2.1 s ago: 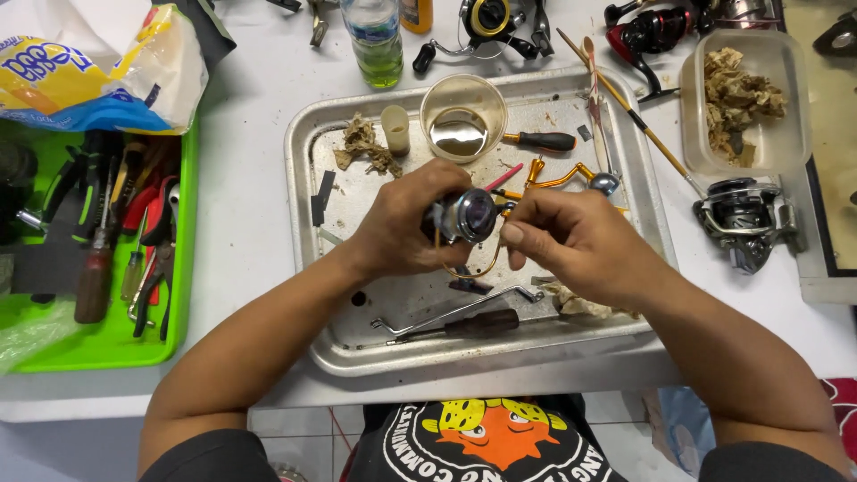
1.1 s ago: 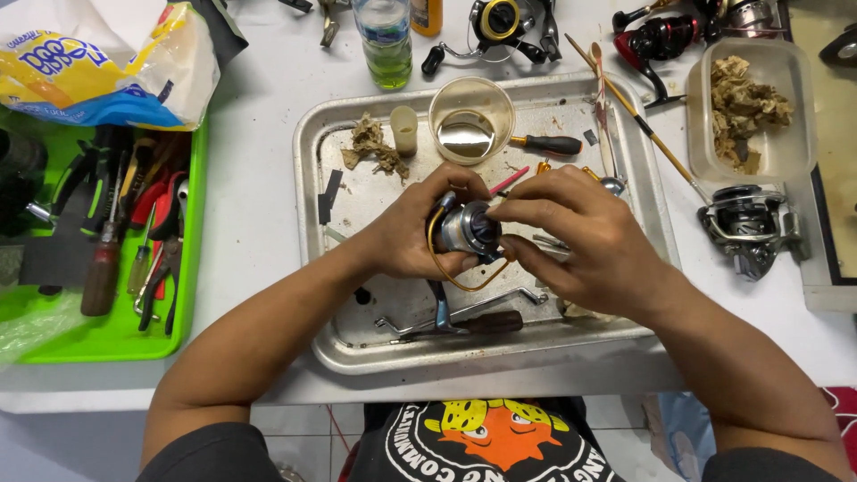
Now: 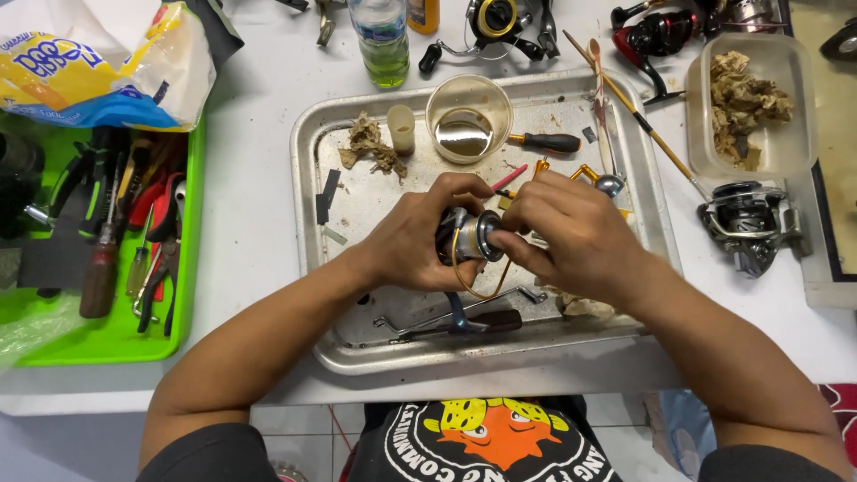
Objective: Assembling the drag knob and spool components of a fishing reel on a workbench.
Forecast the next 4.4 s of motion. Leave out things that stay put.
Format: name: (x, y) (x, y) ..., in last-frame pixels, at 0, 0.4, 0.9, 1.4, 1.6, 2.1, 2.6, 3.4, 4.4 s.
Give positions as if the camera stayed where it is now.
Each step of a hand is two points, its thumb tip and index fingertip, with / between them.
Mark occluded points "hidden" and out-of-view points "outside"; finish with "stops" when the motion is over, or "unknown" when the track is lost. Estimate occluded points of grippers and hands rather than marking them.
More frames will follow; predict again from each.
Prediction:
blue and silver spinning reel with gold bail: (465, 238) (461, 232) (452, 222) (454, 229) (455, 228) (455, 228) (460, 235) (466, 246) (467, 243)
round dark drag knob: (493, 236) (484, 228) (464, 215) (467, 225) (468, 224) (469, 223) (482, 230) (494, 247) (495, 242)
left hand: (483, 263)/(487, 189) (477, 256)/(485, 197) (462, 253)/(473, 193) (457, 260)/(475, 205) (458, 260)/(476, 203) (463, 259)/(476, 202) (474, 266)/(482, 209) (479, 275)/(487, 226) (480, 270)/(484, 221)
right hand: (489, 233)/(506, 231) (523, 205)/(538, 224) (539, 193)/(549, 207) (536, 204)/(547, 208) (531, 211)/(544, 211) (529, 216)/(542, 215) (499, 250)/(506, 230) (506, 253)/(507, 230) (520, 241)/(511, 218)

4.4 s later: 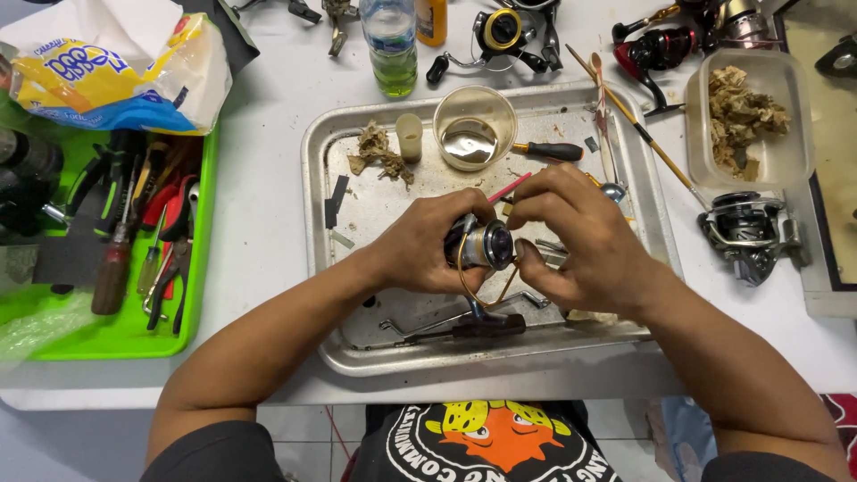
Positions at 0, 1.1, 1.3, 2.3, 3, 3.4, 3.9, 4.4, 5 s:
round dark drag knob: (499, 245) (501, 256) (505, 246) (503, 243) (507, 246) (505, 247) (512, 244) (510, 233) (527, 233)
left hand: (485, 272)/(489, 225) (486, 278)/(497, 230) (490, 268)/(493, 226) (496, 269)/(495, 218) (498, 273)/(498, 222) (495, 272)/(497, 224) (502, 269)/(498, 221) (507, 262)/(493, 217) (497, 259)/(494, 217)
right hand: (525, 244)/(516, 221) (516, 239)/(510, 250) (515, 254)/(522, 241) (520, 234)/(513, 227) (514, 252)/(518, 229) (514, 240)/(498, 266) (521, 248)/(528, 253) (525, 251)/(526, 214) (535, 248)/(531, 217)

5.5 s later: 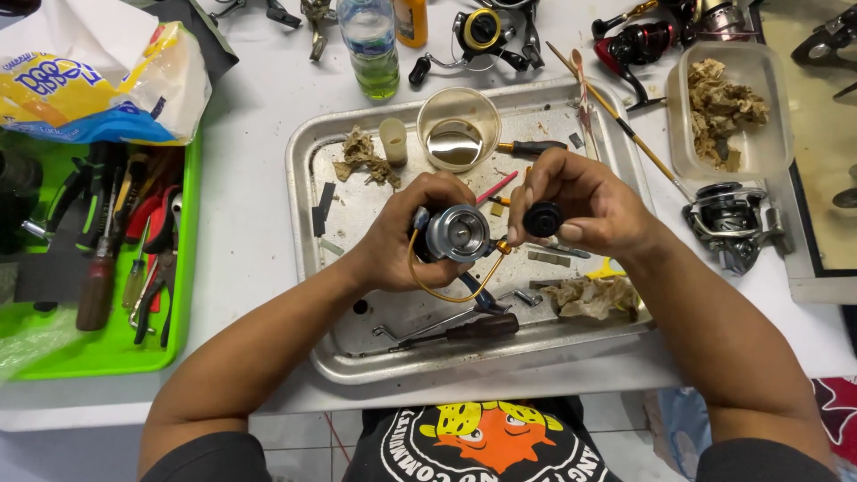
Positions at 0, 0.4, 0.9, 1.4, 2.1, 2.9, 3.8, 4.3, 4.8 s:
blue and silver spinning reel with gold bail: (451, 237) (449, 254) (463, 276) (469, 278) (466, 277) (453, 275) (456, 272) (453, 275) (452, 278)
round dark drag knob: (542, 218) (535, 217) (509, 221) (507, 222) (506, 228) (512, 220) (502, 220) (504, 226) (503, 229)
left hand: (472, 263)/(463, 205) (465, 283)/(475, 215) (467, 305)/(505, 219) (475, 299)/(509, 231) (471, 299)/(509, 221) (463, 311)/(501, 233) (460, 304)/(496, 239) (455, 305)/(494, 246) (451, 305)/(492, 255)
right hand: (559, 236)/(528, 201) (550, 242)/(530, 198) (524, 235)/(498, 203) (518, 215)/(512, 212) (506, 246)/(488, 210) (518, 242)/(491, 202) (508, 242)/(487, 197) (510, 249)/(489, 209) (508, 254)/(484, 208)

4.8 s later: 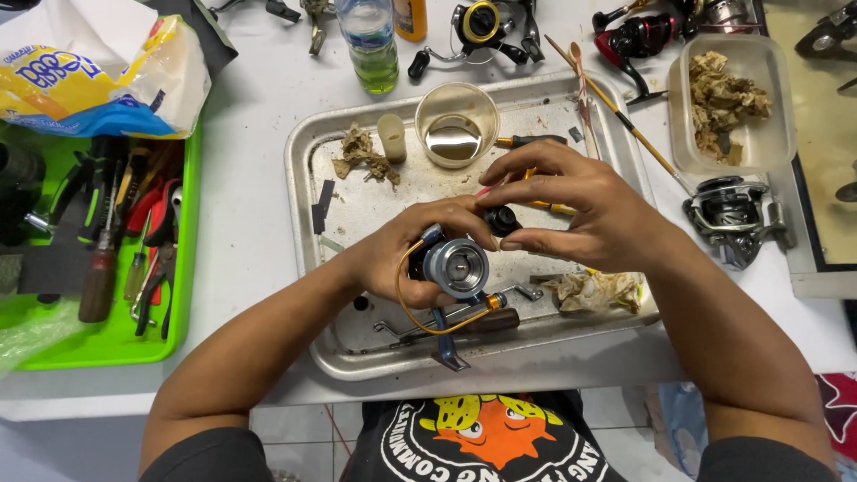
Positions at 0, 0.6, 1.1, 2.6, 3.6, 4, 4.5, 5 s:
blue and silver spinning reel with gold bail: (450, 269) (452, 270) (428, 247) (364, 260) (343, 212) (350, 218) (355, 225) (379, 249)
round dark drag knob: (501, 220) (500, 225) (475, 198) (397, 208) (362, 162) (369, 168) (376, 176) (400, 198)
small pink-handled brush: (485, 190) (485, 190) (485, 190) (406, 184) (336, 164) (360, 178) (368, 180) (345, 153)
left hand: (449, 296)/(490, 246) (451, 297)/(491, 248) (430, 277)/(465, 216) (370, 288)/(395, 226) (353, 246)/(359, 180) (362, 248)/(369, 187) (370, 254)/(378, 193) (385, 275)/(403, 220)
right hand: (506, 245)/(482, 199) (506, 249)/(484, 207) (593, 134)/(606, 131) (476, 193)/(480, 191) (451, 203)/(440, 202) (449, 216)/(438, 215) (448, 213)/(439, 211) (513, 190)/(502, 181)

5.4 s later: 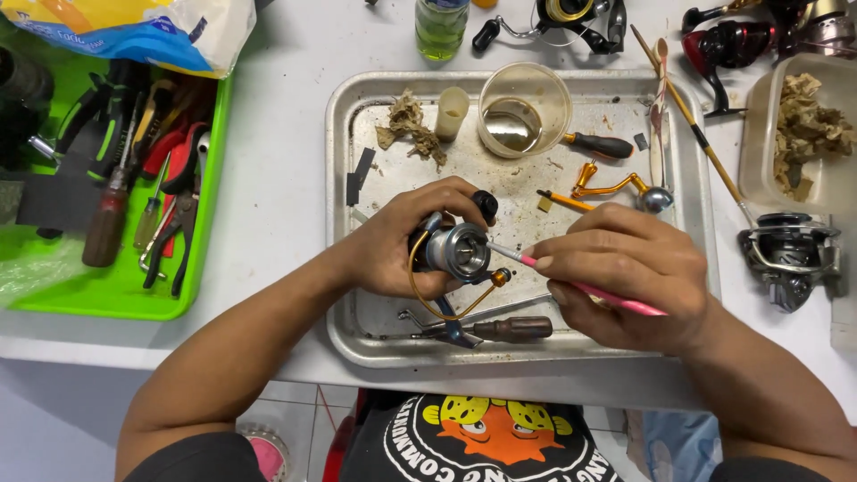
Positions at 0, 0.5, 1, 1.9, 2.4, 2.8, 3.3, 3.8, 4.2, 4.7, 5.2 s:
blue and silver spinning reel with gold bail: (451, 250) (457, 247) (462, 250) (460, 267) (457, 269) (461, 270) (441, 251) (417, 208) (418, 207) (429, 216) (442, 233)
round dark drag knob: (483, 206) (480, 196) (479, 193) (498, 230) (503, 242) (502, 237) (441, 180) (405, 151) (406, 149) (413, 167) (433, 208)
small pink-handled brush: (572, 280) (560, 288) (550, 279) (559, 296) (566, 308) (592, 305) (634, 216) (528, 215) (527, 218) (602, 258) (553, 282)
left hand: (454, 278)/(482, 230) (456, 273)/(482, 222) (464, 275)/(485, 218) (464, 303)/(493, 245) (463, 309)/(492, 254) (462, 305)/(493, 248) (454, 263)/(448, 208) (434, 215)/(416, 173) (437, 220)/(420, 173) (445, 225)/(427, 191) (450, 212)/(435, 227)
right hand: (546, 281)/(544, 258) (533, 284)/(536, 269) (523, 275)/(535, 262) (540, 305)/(529, 283) (548, 316)/(538, 290) (561, 301)/(564, 281) (621, 207)/(607, 214) (504, 225)/(495, 213) (502, 228)/(494, 216) (591, 265)/(581, 259) (531, 285)/(518, 280)

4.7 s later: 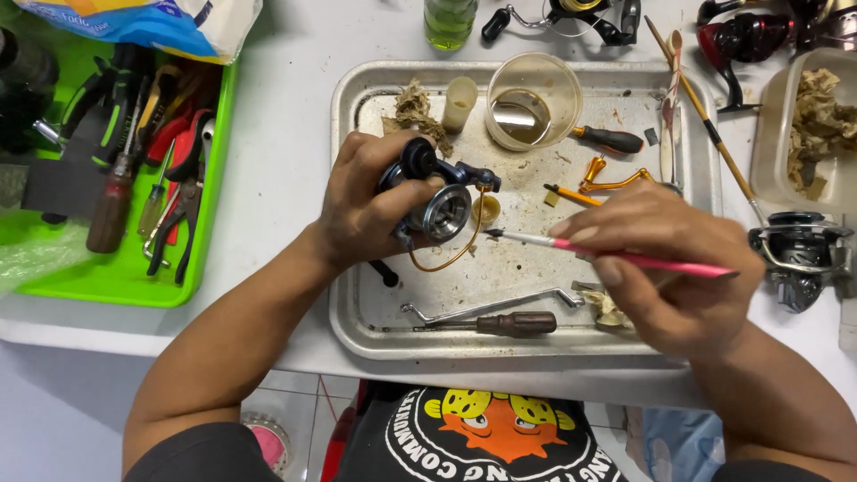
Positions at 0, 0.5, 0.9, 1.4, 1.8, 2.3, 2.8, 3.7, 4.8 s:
blue and silver spinning reel with gold bail: (434, 208) (446, 225) (451, 229) (452, 220) (454, 218) (457, 219) (458, 223) (466, 244) (472, 253)
round dark drag knob: (418, 158) (438, 200) (445, 209) (449, 197) (447, 187) (456, 190) (456, 192) (466, 187) (477, 195)
small pink-handled brush: (609, 253) (559, 277) (561, 281) (534, 289) (527, 272) (539, 288) (544, 284) (559, 305) (559, 293)
left hand: (450, 218)/(432, 182) (455, 204)/(439, 219) (452, 209)/(448, 230) (456, 201)/(453, 220) (454, 203)/(448, 209) (458, 206)/(457, 214) (456, 213)/(460, 214) (480, 256)/(470, 210) (478, 262)/(476, 219)
right hand: (598, 260)/(588, 254) (537, 280)/(523, 274) (533, 279)/(521, 270) (510, 289)/(517, 269) (514, 279)/(518, 257) (511, 284)/(523, 265) (516, 280)/(532, 259) (520, 302)/(537, 277) (528, 298)/(523, 274)

